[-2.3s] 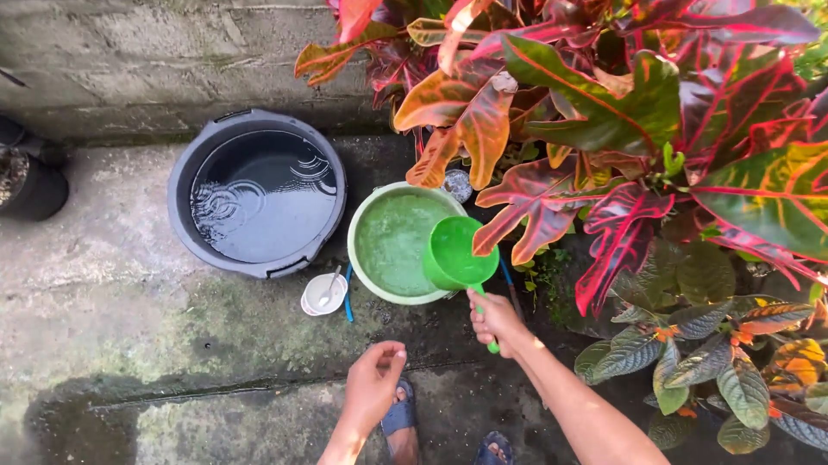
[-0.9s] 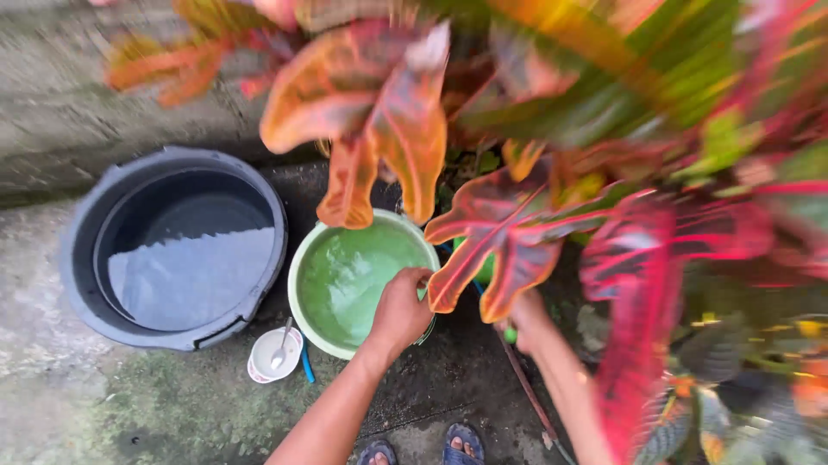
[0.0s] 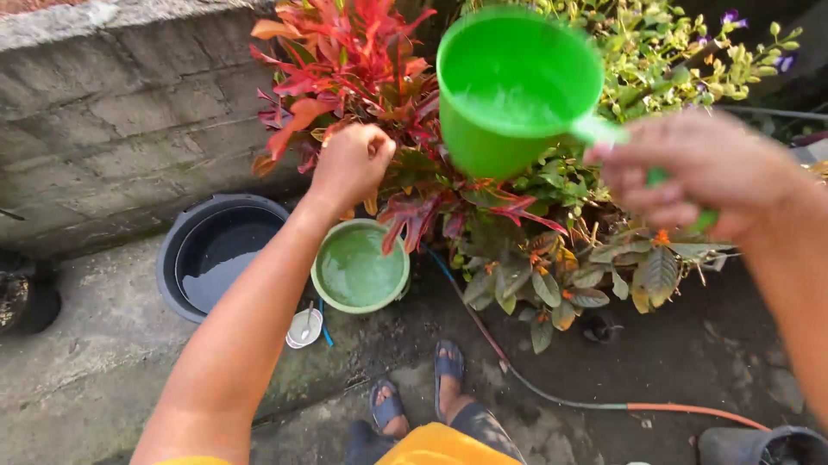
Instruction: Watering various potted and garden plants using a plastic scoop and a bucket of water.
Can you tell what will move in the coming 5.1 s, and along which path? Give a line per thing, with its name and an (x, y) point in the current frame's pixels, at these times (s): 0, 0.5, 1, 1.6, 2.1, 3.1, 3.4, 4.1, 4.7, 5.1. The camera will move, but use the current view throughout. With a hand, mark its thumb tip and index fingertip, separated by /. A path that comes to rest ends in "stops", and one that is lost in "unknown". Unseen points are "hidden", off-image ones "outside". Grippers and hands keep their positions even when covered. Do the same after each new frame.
green plastic scoop: (517, 93) outside outside outside outside outside outside outside outside outside
left hand: (391, 143)/(386, 156) (457, 50)/(449, 57) (484, 28)/(489, 37) (530, 25)/(540, 32) (516, 13)/(524, 3) outside (577, 6)/(577, 11) outside/(560, 10) (488, 12)/(489, 25) (490, 23)/(490, 35)
right hand: (598, 159)/(620, 186) outside/(634, 2) (606, 7)/(619, 18) outside/(672, 0) outside/(693, 0) outside outside outside outside outside

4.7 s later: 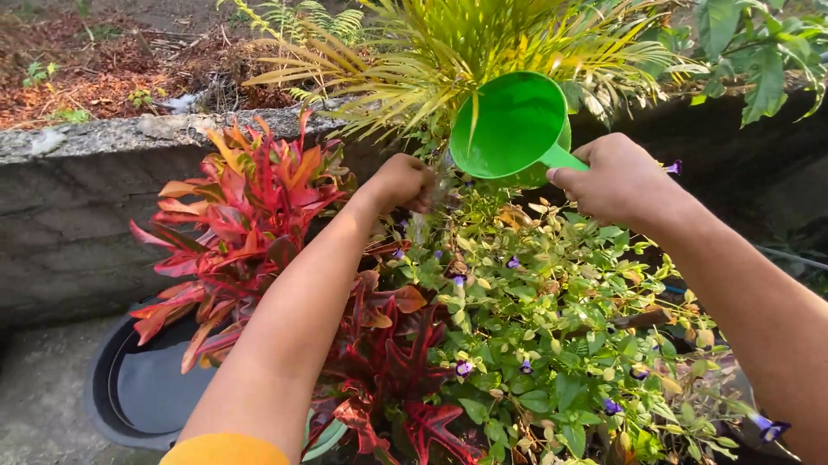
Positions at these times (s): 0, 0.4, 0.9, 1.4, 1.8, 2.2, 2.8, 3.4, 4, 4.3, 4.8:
green plastic scoop: (511, 129) (510, 129) (514, 148) (496, 138) (498, 139) (541, 157) (499, 150) (532, 133) (592, 140) (574, 89) (583, 109)
left hand: (433, 175)/(435, 187) (435, 187)/(438, 195) (443, 196)/(442, 201) (434, 189)/(431, 187) (443, 190)/(444, 200) (475, 197)/(475, 208) (444, 190)/(443, 198) (466, 184)/(462, 189) (479, 188)/(471, 192) (459, 164)/(456, 168) (449, 169)/(424, 180)
right hand: (560, 179)/(564, 193) (561, 185)/(564, 192) (553, 202)/(557, 207) (531, 191)/(540, 193) (528, 195)/(538, 200) (566, 216)/(576, 223) (522, 199)/(541, 207) (554, 181)/(576, 189) (601, 182)/(619, 181) (595, 132)/(600, 128) (601, 140)/(625, 153)

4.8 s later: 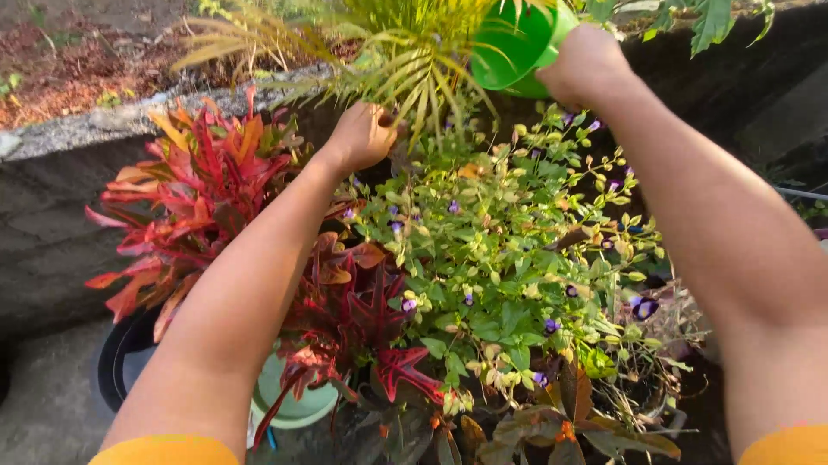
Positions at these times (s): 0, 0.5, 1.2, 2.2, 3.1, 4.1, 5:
green plastic scoop: (520, 45) (500, 135) (214, 419) (322, 345) (275, 387) outside outside
left hand: (399, 122)/(374, 135) (332, 208)/(337, 205) (163, 457)/(175, 462) (273, 392)/(274, 390) (233, 445)/(244, 444) outside outside
right hand: (541, 75)/(565, 85) (576, 191)/(572, 199) outside (334, 374)/(346, 368) (288, 423)/(297, 424) outside outside

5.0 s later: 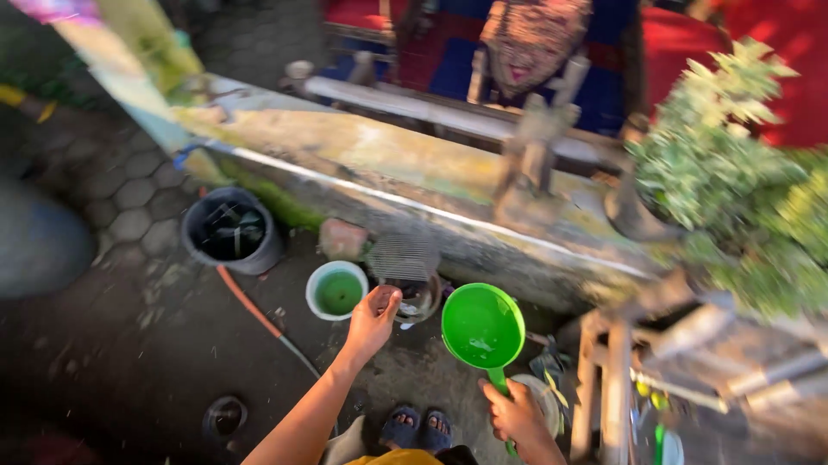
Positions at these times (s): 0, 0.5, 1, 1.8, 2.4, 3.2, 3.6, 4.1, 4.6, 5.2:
green plastic scoop: (483, 327) (352, 272) (206, 243) (17, 154) outside outside outside outside outside outside
left hand: (399, 293)/(402, 299) (237, 337)/(249, 337) (81, 353)/(100, 350) outside outside outside outside outside outside outside
right hand: (480, 381)/(493, 394) (376, 313)/(393, 315) (238, 273)/(255, 270) (46, 178)/(56, 178) (7, 88)/(18, 91) outside outside outside outside outside

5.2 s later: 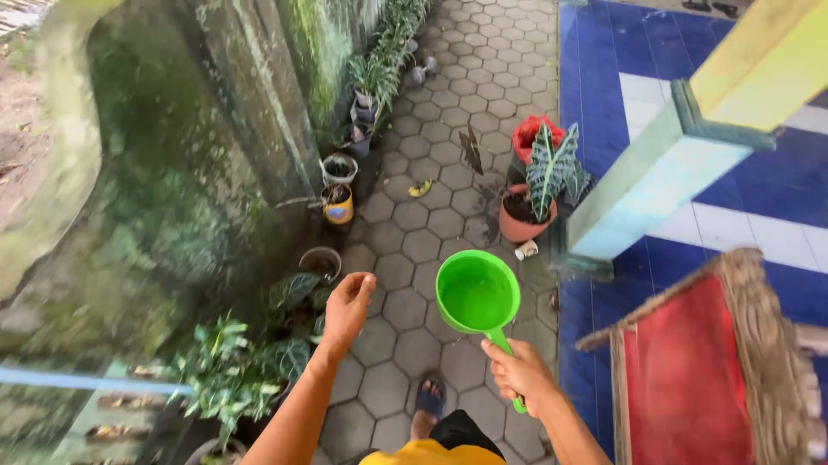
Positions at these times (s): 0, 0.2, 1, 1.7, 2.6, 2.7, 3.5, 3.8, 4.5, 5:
green plastic scoop: (477, 292) (472, 211) (464, 39) outside outside outside outside outside outside outside
left hand: (369, 281)/(373, 281) (377, 207)/(380, 212) (408, 28)/(410, 37) outside outside outside outside outside outside outside
right hand: (481, 344)/(496, 357) (477, 251)/(492, 261) (466, 62)/(472, 66) outside outside outside outside outside outside outside

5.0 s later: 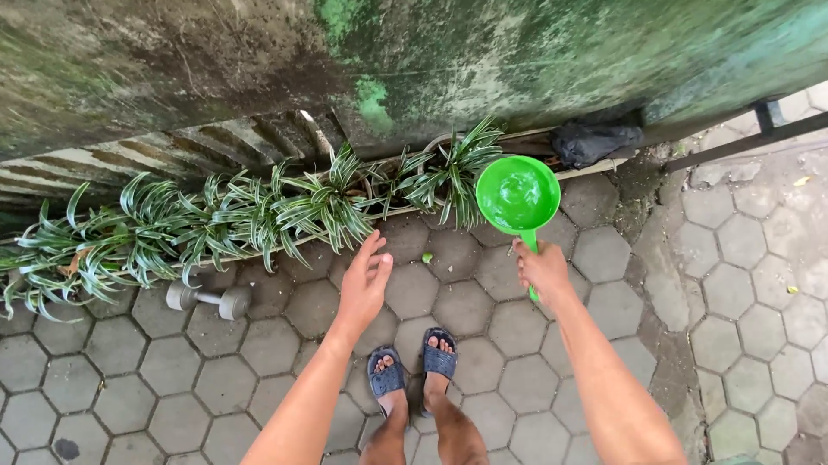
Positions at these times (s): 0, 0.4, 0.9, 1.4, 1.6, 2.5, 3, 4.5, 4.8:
green plastic scoop: (517, 195) (514, 191) (516, 176) (507, 199) (517, 200) (471, 186) (454, 192) (438, 179) (442, 179)
left hand: (386, 257)/(376, 233) (378, 267)/(369, 245) (378, 275)/(373, 255) (379, 279)/(374, 260) (380, 279)/(374, 261) (371, 279)/(366, 258) (356, 289)/(351, 269) (340, 226)/(332, 208) (324, 228)/(317, 209)
right hand: (515, 243)/(517, 255) (512, 232)/(511, 244) (513, 217)/(513, 227) (511, 238)/(510, 250) (518, 238)/(519, 249) (480, 237)/(481, 244) (461, 237)/(464, 248) (448, 227)/(449, 238) (449, 223)/(451, 237)

